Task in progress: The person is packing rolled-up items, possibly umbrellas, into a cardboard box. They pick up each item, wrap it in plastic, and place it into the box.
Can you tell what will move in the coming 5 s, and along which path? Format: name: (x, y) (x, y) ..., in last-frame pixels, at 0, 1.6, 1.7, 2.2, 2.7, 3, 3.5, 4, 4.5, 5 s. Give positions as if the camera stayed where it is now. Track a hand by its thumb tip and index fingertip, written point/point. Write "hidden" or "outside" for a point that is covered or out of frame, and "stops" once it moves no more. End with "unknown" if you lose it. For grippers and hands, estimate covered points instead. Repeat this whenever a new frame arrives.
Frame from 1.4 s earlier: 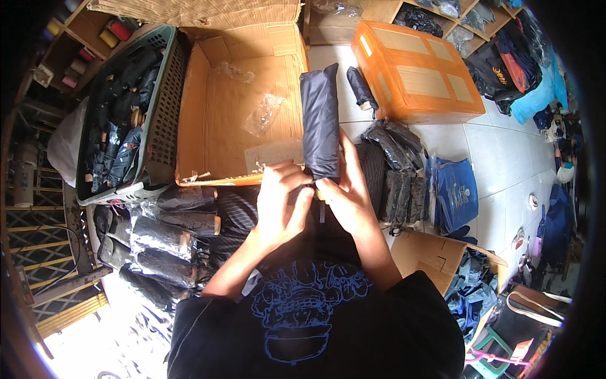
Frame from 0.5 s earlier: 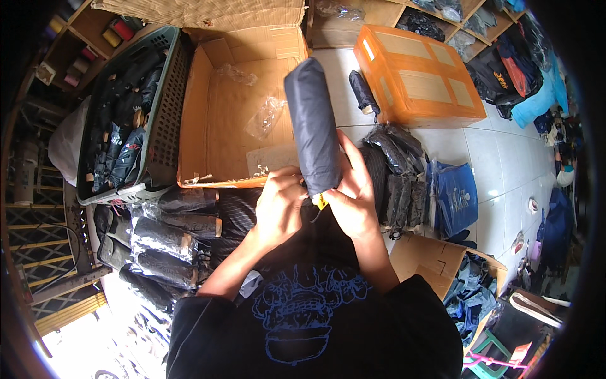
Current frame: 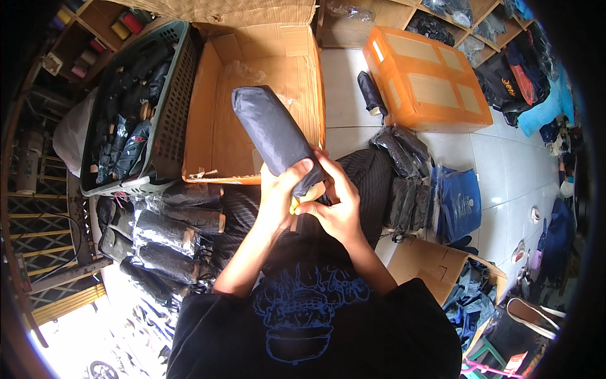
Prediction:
navy folded umbrella with yellow tag: (277, 140) (315, 129) (315, 128) (289, 168) (301, 181) (303, 185) (305, 176) (317, 216) (315, 215) (307, 209)
clear plastic sleeve: (287, 100) (276, 132) (265, 138) (262, 202) (270, 184) (267, 179) (272, 171) (266, 163) (271, 146) (268, 159)
left hand: (306, 163)/(312, 152) (252, 141)/(245, 138) (240, 158)/(234, 158) (257, 154)/(260, 156) (247, 140)/(243, 142) (246, 148)/(234, 148) (274, 201)/(271, 197) (289, 199)/(290, 195) (294, 199)/(291, 195) (300, 202)/(301, 192)
right hand: (294, 210)/(317, 156) (337, 131)/(312, 137) (339, 128)/(309, 132) (312, 172)/(293, 167) (327, 178)/(299, 178) (323, 174)/(297, 175) (321, 166)/(303, 169) (327, 216)/(313, 196) (316, 216)/(313, 182) (313, 212)/(312, 184)

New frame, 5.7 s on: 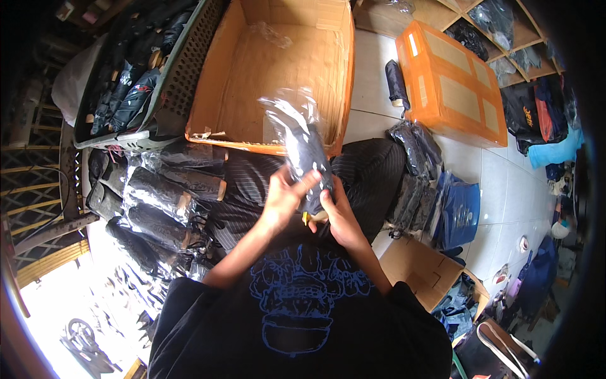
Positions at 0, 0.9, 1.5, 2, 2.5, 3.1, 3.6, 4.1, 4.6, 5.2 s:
navy folded umbrella with yellow tag: (310, 172) (362, 153) (367, 112) stops
navy folded umbrella: (396, 83) (396, 83) (396, 83) (396, 87) (392, 94) (349, 138) (337, 149) (342, 145) (334, 140) (318, 145)
clear plastic sleeve: (298, 137) (361, 149) (368, 110) stops
clear plastic sleeve: (271, 35) (271, 35) (271, 35) (272, 38) (315, 57) hidden hidden hidden hidden (345, 150)
left hand: (317, 173)/(314, 164) (351, 195)/(351, 185) (324, 122)/(327, 120) (289, 63)/(286, 59) (306, 91)/(305, 87) (319, 187)/(323, 178) (319, 196)/(322, 187) (321, 198)/(327, 193) (332, 199)/(331, 179) (311, 194)/(309, 186)
right hand: (320, 191)/(318, 177) (358, 191)/(357, 175) (364, 118)/(373, 120) (387, 101)/(400, 95) (393, 106)/(398, 104) (339, 186)/(352, 140) (327, 190)/(353, 142) (333, 190)/(347, 150) (334, 189)/(346, 149) (322, 191)/(339, 153)

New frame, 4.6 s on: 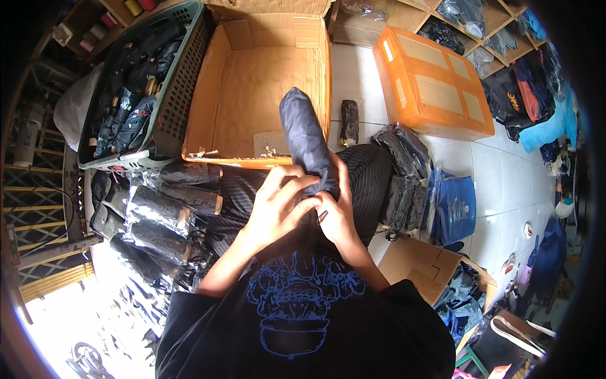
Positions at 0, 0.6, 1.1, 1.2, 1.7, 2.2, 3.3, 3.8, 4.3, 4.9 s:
navy folded umbrella: (309, 144) (294, 149) (266, 151) (263, 152) (263, 153) (264, 154) (287, 155) (285, 151) (324, 184) (353, 169)
clear plastic sleeve: hidden (320, 152) (320, 152) (320, 152) (320, 152) (320, 152) (320, 152) (320, 152) (318, 167) (316, 181)
left hand: (315, 200)/(312, 181) (295, 197)/(292, 189) (281, 158)/(266, 145) (285, 163)/(264, 149) (282, 165)/(264, 151) (275, 165)/(263, 152) (292, 178)/(292, 155) (303, 178)/(294, 160) (315, 202)/(309, 180) (309, 182)/(302, 182)
right hand: (317, 190)/(325, 154) (305, 193)/(319, 158) (289, 204)/(299, 161) (292, 201)/(300, 164) (298, 204)/(301, 166) (294, 202)/(301, 167) (297, 201)/(312, 165) (298, 197)/(313, 168) (335, 200)/(327, 173) (353, 175)/(345, 166)

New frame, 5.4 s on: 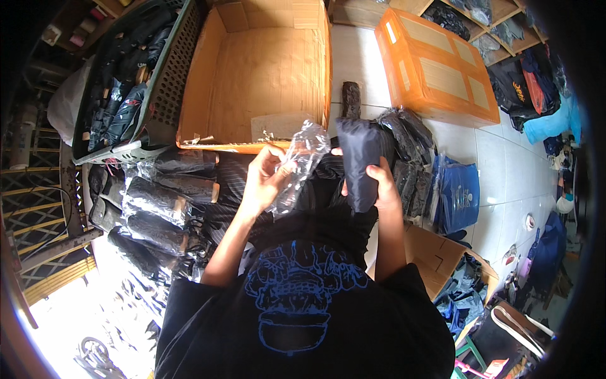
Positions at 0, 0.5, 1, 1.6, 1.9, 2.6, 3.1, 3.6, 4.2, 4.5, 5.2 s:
navy folded umbrella: (360, 164) (364, 169) (334, 173) (340, 175) (359, 153) (349, 170) (327, 165) (325, 175) (333, 180) (335, 187) (334, 174)
clear plastic sleeve: (299, 166) (289, 167) (295, 195) (282, 179) (298, 154) (279, 140) (288, 167) (288, 174) (292, 156) (284, 153) (290, 133)
left hand: (297, 168)/(288, 164) (287, 172)/(277, 168) (302, 187)/(292, 178) (286, 182)/(272, 174) (272, 179)/(268, 180) (257, 177)/(269, 174) (277, 170)/(279, 168) (270, 131)/(274, 132) (261, 122)/(268, 122) (254, 119)/(259, 118) (289, 171)/(268, 147)
right hand: (368, 170)/(346, 158) (372, 173)/(347, 158) (353, 180)/(330, 171) (356, 185)/(335, 170) (364, 155)/(346, 154) (369, 170)/(324, 161) (339, 167)/(322, 166) (340, 177)/(317, 173) (344, 181)/(320, 174) (346, 188)/(319, 180) (341, 172)/(326, 173)

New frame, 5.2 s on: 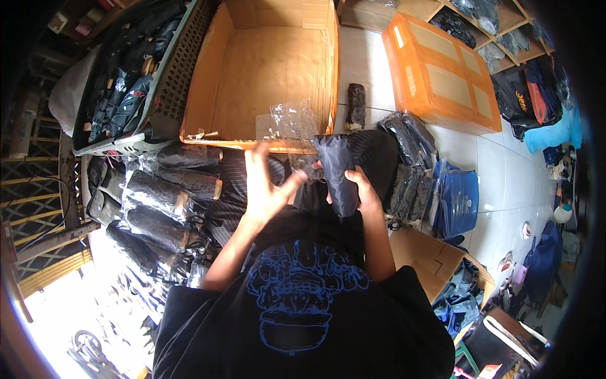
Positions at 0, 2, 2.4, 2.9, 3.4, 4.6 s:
navy folded umbrella: (338, 174) (329, 200) (337, 203) (341, 197) (326, 191) (290, 155)
clear plastic sleeve: (296, 133) (298, 121) (297, 126) (310, 120) (276, 120) (288, 149)
left hand: (294, 170)/(274, 145) (308, 174)/(311, 166) (306, 180)/(312, 171) (297, 177)/(309, 168) (308, 191)/(292, 178) (299, 151)/(305, 153)
right hand: (345, 173)/(330, 173) (334, 216)/(334, 166) (343, 212)/(343, 160) (340, 201)/(338, 162) (325, 197)/(334, 163) (295, 206)/(299, 177)

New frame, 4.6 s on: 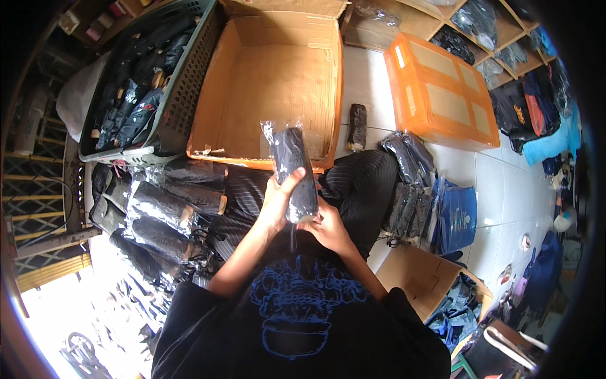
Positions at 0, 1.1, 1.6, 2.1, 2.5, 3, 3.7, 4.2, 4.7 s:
navy folded umbrella: (294, 174) (406, 200) hidden hidden hidden hidden hidden hidden hidden
clear plastic sleeve: (293, 169) (407, 198) hidden hidden hidden hidden hidden hidden hidden
flat clear plastic sleeve: (289, 150) (289, 150) (289, 150) (284, 145) (284, 142) (393, 136) (438, 116) hidden hidden
left hand: (303, 171)/(309, 173) (360, 365)/(420, 375) unknown
right hand: (298, 224)/(302, 195) (394, 214)/(411, 206) (369, 184)/(383, 168) (299, 142)/(298, 136) (303, 142)/(304, 140) (396, 136)/(402, 130) (432, 140)/(435, 139) (387, 106)/(398, 99) (343, 125)/(350, 106)

